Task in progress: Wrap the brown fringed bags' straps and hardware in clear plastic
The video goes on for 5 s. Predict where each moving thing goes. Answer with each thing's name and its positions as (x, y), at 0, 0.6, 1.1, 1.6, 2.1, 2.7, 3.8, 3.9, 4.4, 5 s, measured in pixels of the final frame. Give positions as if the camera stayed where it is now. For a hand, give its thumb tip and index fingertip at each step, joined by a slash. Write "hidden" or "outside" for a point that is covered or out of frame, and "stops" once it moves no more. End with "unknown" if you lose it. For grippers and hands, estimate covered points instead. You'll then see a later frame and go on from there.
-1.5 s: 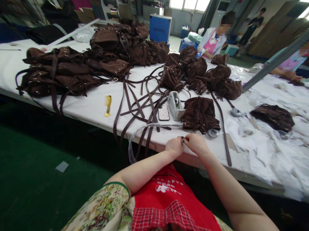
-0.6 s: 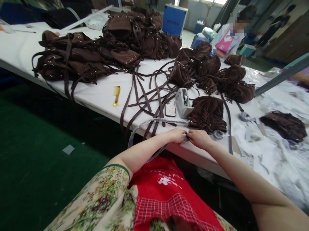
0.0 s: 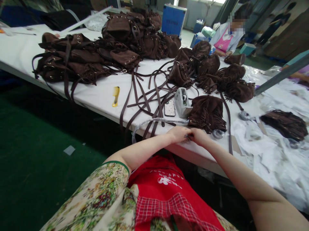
plastic-wrapped bag strap: (189, 136) (187, 138) (186, 138) (187, 138) (185, 142) (187, 141) (182, 142) (183, 142) (182, 140) (183, 137)
left hand: (187, 140)/(188, 136) (189, 142)/(186, 139) (187, 143)/(185, 143) (186, 144)/(185, 141) (183, 145)/(185, 143) (187, 147)/(186, 143) (180, 145)/(182, 143) (179, 144)/(181, 143) (182, 147)/(183, 144) (182, 144)/(182, 143)
right hand: (190, 137)/(188, 137) (188, 138)/(188, 139) (187, 138)/(187, 138) (187, 139)/(186, 137) (188, 141)/(183, 142) (188, 141)/(185, 138) (185, 141)/(179, 137) (185, 141)/(179, 137) (184, 141)/(181, 135) (185, 139)/(185, 136)

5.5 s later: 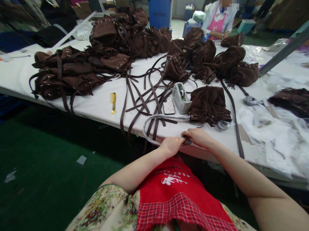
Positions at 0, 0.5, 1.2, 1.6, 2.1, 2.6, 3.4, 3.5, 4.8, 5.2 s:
plastic-wrapped bag strap: (187, 140) (190, 134) (189, 132) (188, 137) (190, 133) (189, 139) (189, 136) (189, 135) (188, 133) (195, 139)
left hand: (182, 144)/(184, 142) (189, 141)/(189, 140) (189, 140)/(189, 139) (181, 141)/(186, 138) (189, 141)/(190, 140) (185, 143)/(184, 142) (185, 141)/(183, 139) (188, 141)/(185, 139) (189, 142)/(187, 138) (192, 144)/(189, 140)
right hand: (187, 137)/(183, 136) (192, 134)/(188, 129) (192, 133)/(190, 130) (190, 135)/(186, 131) (192, 134)/(191, 130) (190, 136)/(184, 132) (190, 134)/(185, 130) (189, 132)/(186, 129) (192, 134)/(188, 128) (196, 135)/(191, 131)

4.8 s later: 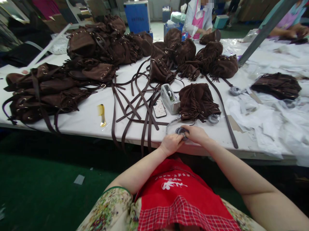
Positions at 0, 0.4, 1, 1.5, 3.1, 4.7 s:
plastic-wrapped bag strap: (182, 133) (190, 137) (188, 134) (188, 132) (180, 121) (180, 122)
left hand: (184, 142)/(182, 138) (187, 143)/(184, 139) (185, 140)/(185, 135) (186, 140)/(186, 137) (175, 123)/(175, 124) (174, 125)/(175, 125)
right hand: (186, 133)/(182, 128) (190, 133)/(184, 130) (192, 132)/(187, 127) (193, 132)/(191, 127) (235, 125)/(235, 127) (229, 125)/(232, 126)

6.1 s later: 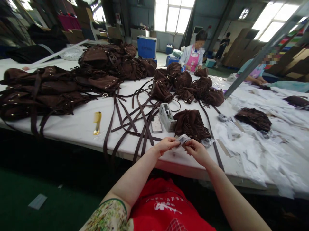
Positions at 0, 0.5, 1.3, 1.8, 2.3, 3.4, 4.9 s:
plastic-wrapped bag strap: (183, 140) (184, 144) (183, 150) (184, 153) (183, 150) (184, 150) (187, 148)
left hand: (182, 143)/(181, 146) (184, 148)/(180, 151) (186, 154)/(183, 139) (186, 157)/(185, 156) (185, 153)/(183, 156) (183, 152)/(183, 154) (184, 149)/(186, 152)
right hand: (185, 147)/(186, 147) (185, 151)/(180, 151) (184, 151)/(183, 149) (186, 152)/(185, 154) (189, 153)/(184, 151) (172, 120)/(173, 121) (186, 150)/(192, 138)

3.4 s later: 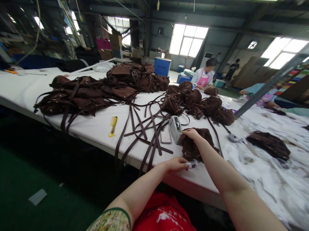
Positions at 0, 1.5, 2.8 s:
right hand: (182, 133)/(183, 134) (195, 165)/(201, 153) (194, 169)/(196, 158)

